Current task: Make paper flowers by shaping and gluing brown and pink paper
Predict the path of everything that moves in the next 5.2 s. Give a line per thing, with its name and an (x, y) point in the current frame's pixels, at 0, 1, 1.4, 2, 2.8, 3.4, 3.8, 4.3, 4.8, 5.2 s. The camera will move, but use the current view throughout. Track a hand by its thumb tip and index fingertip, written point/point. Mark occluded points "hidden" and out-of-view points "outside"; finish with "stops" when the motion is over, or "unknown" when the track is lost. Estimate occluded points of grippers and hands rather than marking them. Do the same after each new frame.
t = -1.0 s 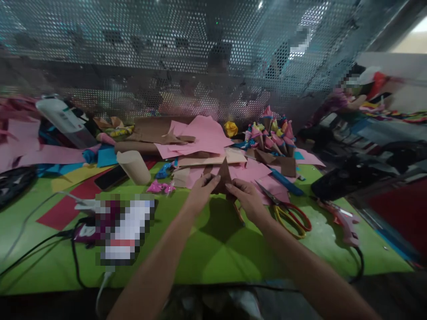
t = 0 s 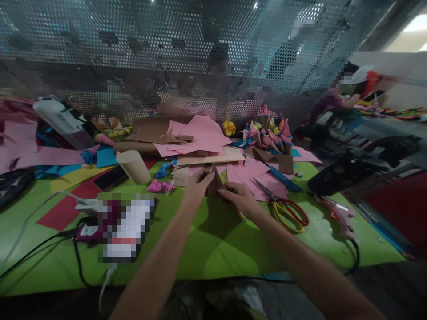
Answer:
brown paper cone: (215, 184) (210, 185) (213, 188) (230, 180) (224, 183) (220, 185) (221, 187) (225, 179) stops
left hand: (216, 172)/(214, 177) (207, 163)/(211, 173) (212, 168)/(214, 178) (221, 190)/(228, 166) (231, 188)/(230, 178) (223, 200)/(228, 187) (223, 202)/(228, 189) (231, 189)/(226, 188) (229, 180)/(224, 186) (225, 176)/(221, 190)
right hand: (218, 190)/(224, 198) (217, 193)/(218, 192) (221, 196)/(214, 187) (235, 182)/(232, 180) (233, 184)/(229, 177) (223, 194)/(214, 191) (223, 197)/(214, 194) (226, 188)/(221, 189) stops

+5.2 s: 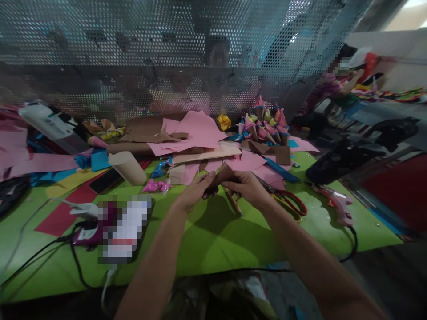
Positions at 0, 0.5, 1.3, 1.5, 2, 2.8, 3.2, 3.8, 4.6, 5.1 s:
brown paper cone: (222, 176) (226, 173) (225, 173) (224, 172) (216, 179) (218, 179) (223, 171) (225, 171) (228, 168) (224, 178)
left hand: (220, 172)/(218, 187) (222, 173)/(216, 189) (222, 174)/(216, 186) (221, 174)/(215, 186) (212, 167)/(219, 177) (214, 169)/(213, 183) (214, 167)/(212, 185) (220, 172)/(216, 185) (221, 173)/(217, 184) (210, 166)/(211, 170)
right hand: (221, 185)/(218, 185) (221, 184)/(220, 180) (221, 183)/(221, 179) (222, 181)/(222, 179) (219, 190)/(219, 192) (219, 191)/(219, 193) (222, 177)/(222, 181) (221, 182)/(222, 178) (225, 176)/(226, 175) (220, 183)/(211, 176)

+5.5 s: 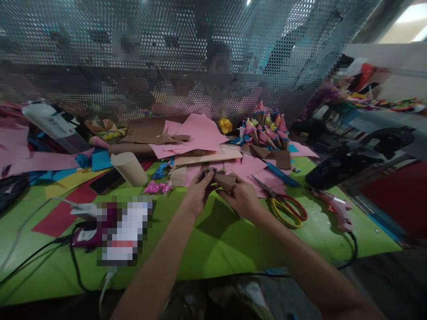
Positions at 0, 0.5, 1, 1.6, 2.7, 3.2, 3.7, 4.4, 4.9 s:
brown paper cone: (226, 181) (226, 184) (225, 181) (225, 178) (230, 170) (231, 170) (232, 172) (232, 177) (230, 179)
left hand: (215, 171)/(214, 171) (215, 171)/(214, 171) (209, 168)/(214, 167) (207, 167)/(207, 168) (215, 171)/(212, 179) (213, 173)/(212, 180) (212, 171)/(211, 176) (214, 172)/(211, 172) (210, 169)/(210, 171)

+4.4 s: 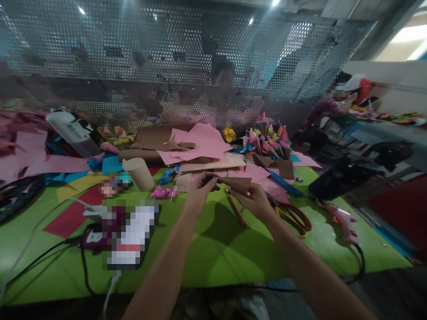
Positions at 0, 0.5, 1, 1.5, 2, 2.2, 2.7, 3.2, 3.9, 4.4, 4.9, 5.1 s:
brown paper cone: (237, 184) (235, 186) (233, 186) (235, 184) (234, 183) (231, 187) (218, 176) (223, 179) (219, 173) (217, 177) (223, 179) (225, 180)
left hand: (219, 179)/(217, 178) (217, 176)/(216, 177) (216, 176)/(214, 177) (216, 175)/(215, 177) (217, 177)/(219, 175) (228, 184)/(229, 192) (215, 176)/(220, 179) (223, 179)/(223, 183) (213, 173)/(215, 182) (206, 170)/(212, 189) (219, 174)/(219, 191) (222, 175)/(222, 190)
right hand: (229, 191)/(222, 184) (226, 190)/(221, 192) (226, 191)/(224, 196) (227, 189)/(219, 186) (229, 190)/(220, 187) (226, 195)/(219, 195) (236, 190)/(236, 186) (151, 256)/(150, 256) (169, 233)/(164, 233) (233, 181)/(227, 179) (231, 187)/(228, 187) (232, 185)/(228, 185)

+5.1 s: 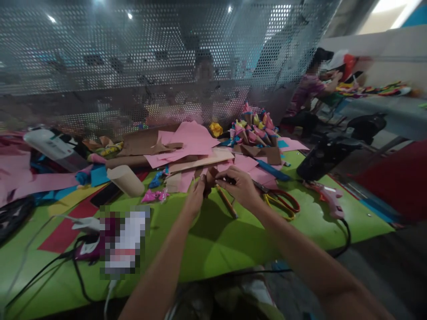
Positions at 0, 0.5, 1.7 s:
right hand: (217, 180)/(214, 181) (218, 176)/(219, 180) (219, 180)/(219, 172)

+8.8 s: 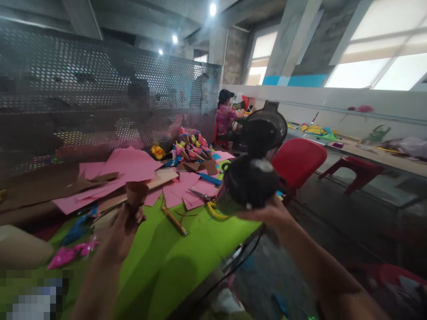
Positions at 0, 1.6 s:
brown paper cone: (136, 196) (160, 204)
black flip-lid water bottle: (250, 182) (225, 171)
left hand: (131, 203)/(137, 207) (152, 214)/(159, 215)
right hand: (230, 209)/(229, 181) (190, 196)/(188, 183)

